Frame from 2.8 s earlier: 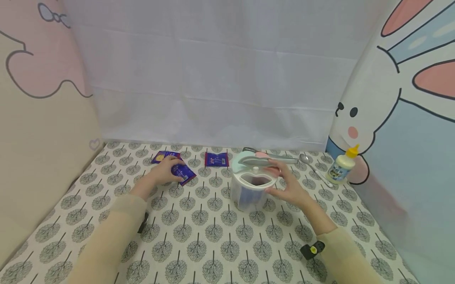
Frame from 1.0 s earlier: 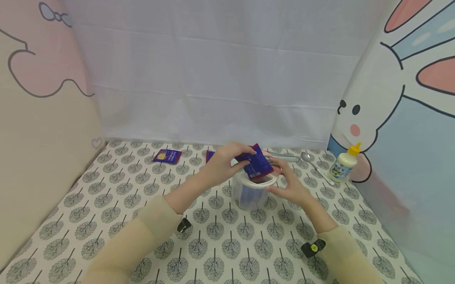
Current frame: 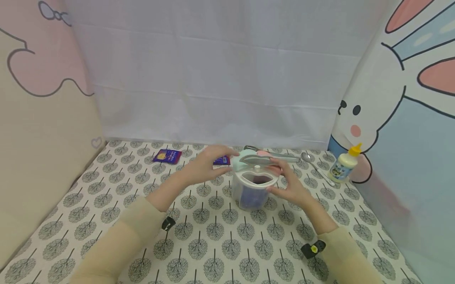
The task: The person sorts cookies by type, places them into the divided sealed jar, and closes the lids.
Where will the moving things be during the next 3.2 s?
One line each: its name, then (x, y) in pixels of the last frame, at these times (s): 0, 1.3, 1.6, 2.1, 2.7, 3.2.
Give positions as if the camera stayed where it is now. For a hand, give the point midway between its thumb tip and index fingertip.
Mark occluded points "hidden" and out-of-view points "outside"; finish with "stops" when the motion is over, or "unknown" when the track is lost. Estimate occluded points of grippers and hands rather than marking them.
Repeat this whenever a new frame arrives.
purple cookie packet: (167, 156) (170, 159) (171, 162) (172, 165) (176, 157) (196, 150)
left hand: (234, 162) (170, 160) (170, 164) (167, 163) (172, 154) (192, 142)

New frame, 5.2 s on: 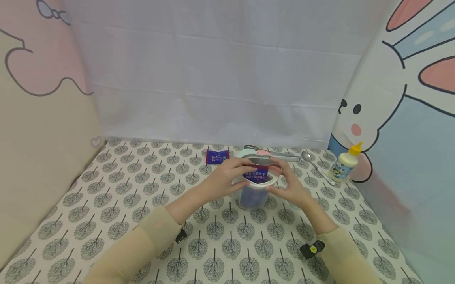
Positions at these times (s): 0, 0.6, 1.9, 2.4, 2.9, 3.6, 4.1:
left hand: (252, 178) (253, 174) (215, 156) (214, 161) (208, 169) (208, 162) (206, 161)

